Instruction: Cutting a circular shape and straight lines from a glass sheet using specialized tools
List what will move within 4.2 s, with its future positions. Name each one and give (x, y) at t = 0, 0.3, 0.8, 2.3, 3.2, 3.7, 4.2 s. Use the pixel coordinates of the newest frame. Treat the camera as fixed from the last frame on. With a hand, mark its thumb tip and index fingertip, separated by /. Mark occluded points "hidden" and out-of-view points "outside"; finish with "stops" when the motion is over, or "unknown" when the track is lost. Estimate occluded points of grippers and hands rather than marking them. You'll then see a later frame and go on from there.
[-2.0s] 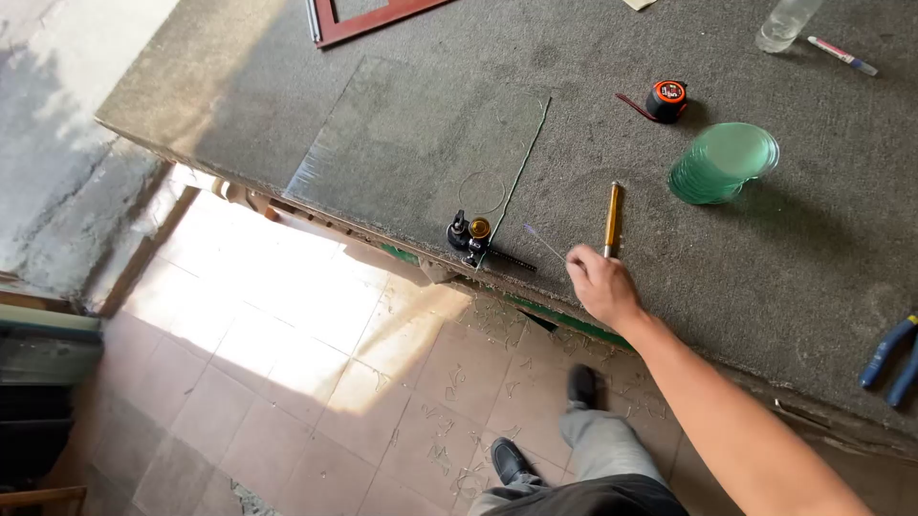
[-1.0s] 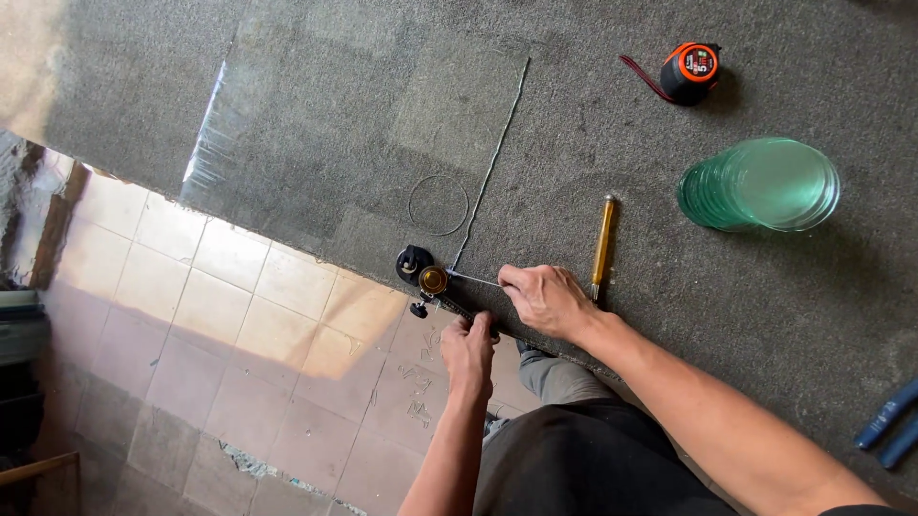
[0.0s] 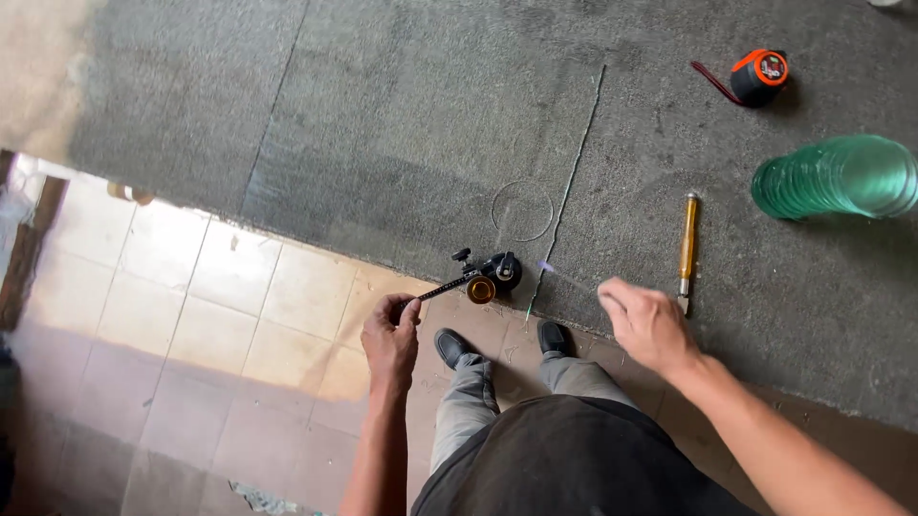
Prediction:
black circle glass cutter: (482, 277) (483, 266) (495, 243) (501, 239) (512, 302) (478, 286) (452, 242)
needle with purple hub: (569, 280) (509, 249) (716, 291) (720, 270) stops
left hand: (415, 301)/(413, 298) (406, 262)/(403, 257) (459, 176)/(458, 174) (397, 148)/(362, 106) (391, 138)/(361, 102) (392, 142)/(359, 103) (342, 142)/(310, 104)
right hand: (611, 296)/(601, 307) (543, 242)/(533, 244) (724, 329)/(722, 329) (514, 202)/(527, 193) (532, 339)/(537, 351) (438, 303)/(426, 332) (427, 269)/(435, 271)

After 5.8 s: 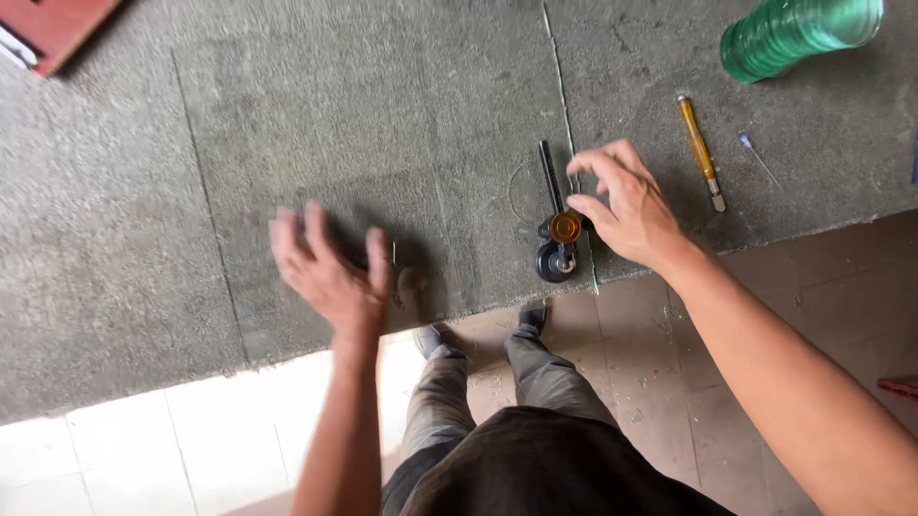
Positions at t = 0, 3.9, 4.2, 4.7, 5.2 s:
black circle glass cutter: (559, 235) (529, 179) (557, 201) (622, 54) (636, 56)
yellow pen-style glass cutter: (700, 151) (700, 151) (700, 151) (684, 164) (645, 242)
left hand: (386, 235)/(328, 205) (441, 219)/(412, 213) (578, 221)/(551, 206) (636, 74)/(614, 80) (505, 105)/(458, 95)
right hand: (575, 199)/(574, 174) (521, 254)/(484, 226) (664, 224)/(681, 223) (688, 193)/(691, 194) (662, 264)/(653, 256)

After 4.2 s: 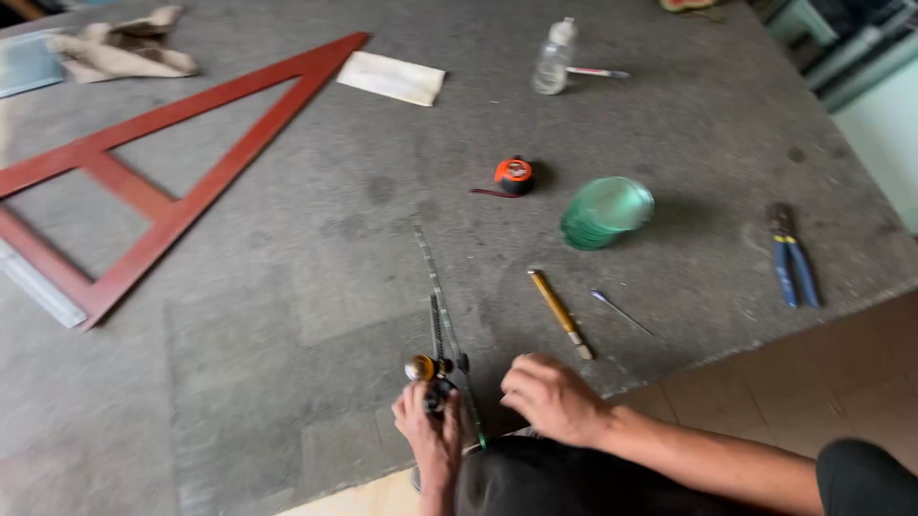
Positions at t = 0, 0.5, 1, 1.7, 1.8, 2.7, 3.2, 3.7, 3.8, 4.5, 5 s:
black circle glass cutter: (436, 373) (486, 247) (497, 248) stops
yellow pen-style glass cutter: (559, 312) (570, 313) (525, 392) (482, 438) (495, 429) (402, 255) (371, 234) (360, 234) stops
left hand: (456, 387)/(437, 375) (500, 259)/(488, 264) (383, 307)/(350, 303) (324, 400)/(275, 391) (323, 401)/(274, 392) (293, 328)/(246, 327) stops
right hand: (503, 393)/(515, 392) (579, 342)/(584, 341) (548, 417)/(544, 408) (514, 456)/(516, 442) (523, 451)/(526, 439) (406, 268)/(412, 269) (373, 237)/(377, 240) (361, 233)/(368, 238) stops

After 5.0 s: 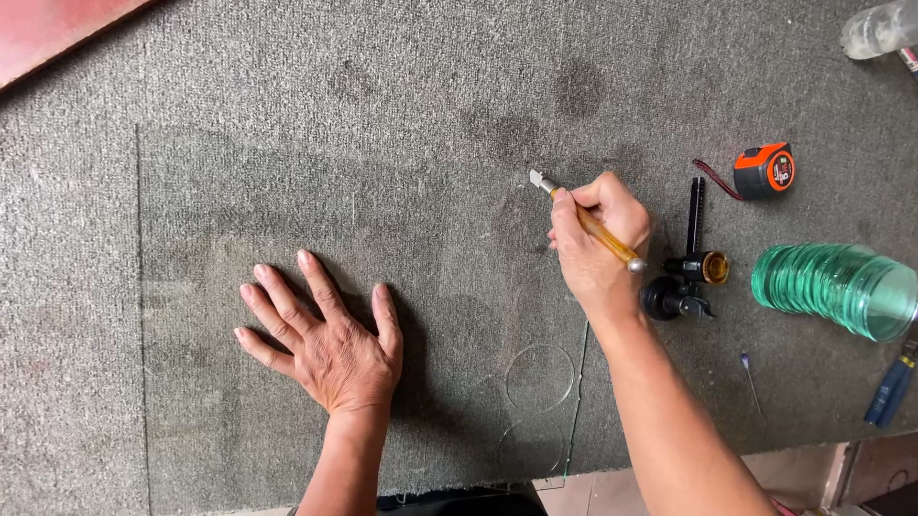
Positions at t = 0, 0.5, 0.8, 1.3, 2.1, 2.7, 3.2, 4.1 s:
yellow pen-style glass cutter: (591, 224) (583, 250) (579, 268) (585, 291) (572, 325) (574, 366) (566, 391) (562, 449)
right hand: (562, 192)/(570, 213) (556, 216)/(566, 241) (555, 232)/(566, 260) (562, 261)/(568, 284) (548, 290)/(555, 316) (546, 333)/(549, 354) (543, 359)/(548, 380) (539, 418)/(542, 440)

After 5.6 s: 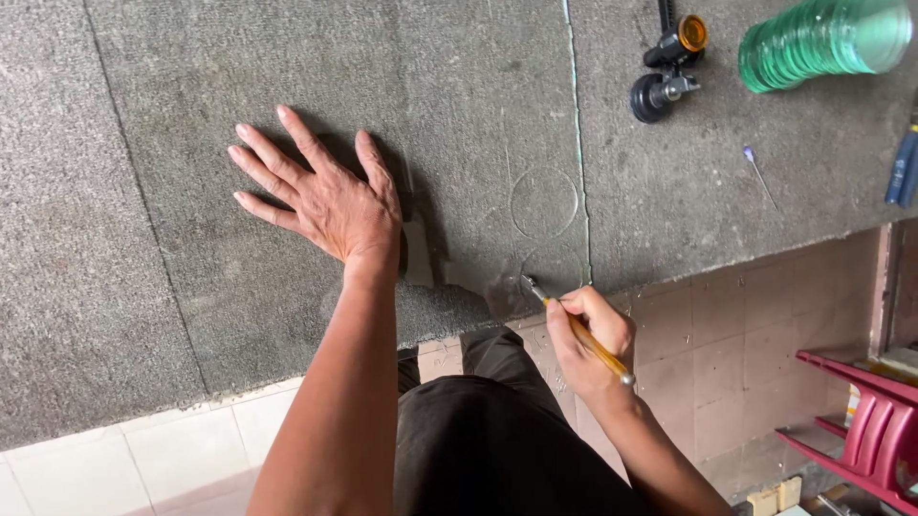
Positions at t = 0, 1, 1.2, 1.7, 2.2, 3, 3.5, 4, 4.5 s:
yellow pen-style glass cutter: (581, 333) (585, 368) (580, 367) (646, 449) (613, 407) (563, 342) (622, 340) (635, 342) (658, 340)
large clear glass sheet: (359, 161) (359, 161) (359, 161) (420, 213) (479, 178) (432, 192) (474, 204) (492, 226) (451, 210)
left hand: (360, 132)/(279, 111) (460, 370)/(458, 369) (469, 341)/(465, 347) (501, 396)/(526, 407) (492, 299)/(487, 334) (482, 315)/(488, 331) (505, 330)/(500, 361) (565, 321)/(586, 356) (545, 325)/(575, 348)
right hand: (554, 307)/(559, 324) (562, 337)/(573, 355) (559, 337)/(577, 360) (543, 443)/(544, 445) (589, 370)/(578, 342) (567, 348)/(572, 357) (586, 321)/(589, 357) (597, 321)/(604, 358) (626, 317)/(627, 353)

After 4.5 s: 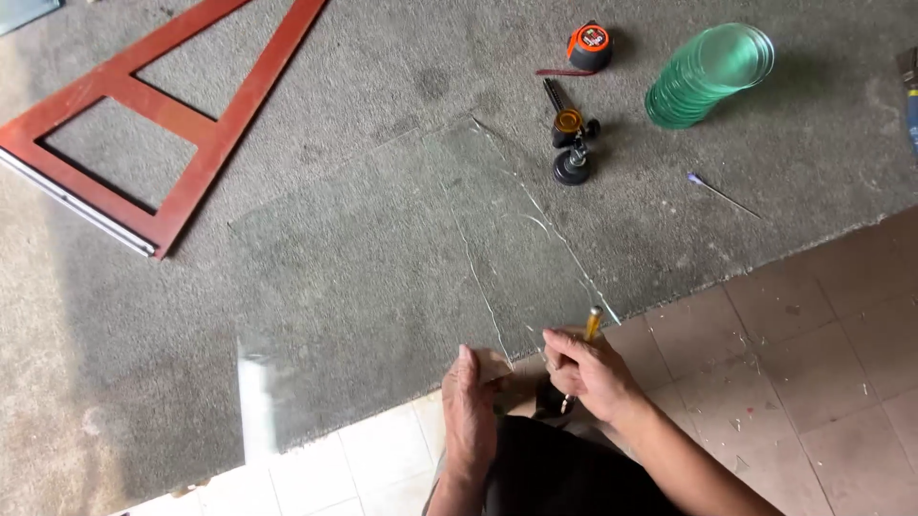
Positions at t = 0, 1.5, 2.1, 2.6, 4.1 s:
yellow pen-style glass cutter: (584, 351) (611, 266) (565, 275) (599, 263) (574, 294)
large clear glass sheet: (359, 280) (249, 362) (246, 354) stops
glass strip with scored circles: (524, 258) (468, 238) (468, 238) (495, 271) (496, 255)
left hand: (463, 348)/(501, 366) (311, 463)/(323, 466) (456, 409)/(474, 412) (525, 356)/(534, 374) (523, 337)/(532, 341)
right hand: (549, 336)/(558, 367) (598, 283)/(619, 281) (539, 273)/(544, 290) (569, 281)/(574, 283) (548, 315)/(564, 304)

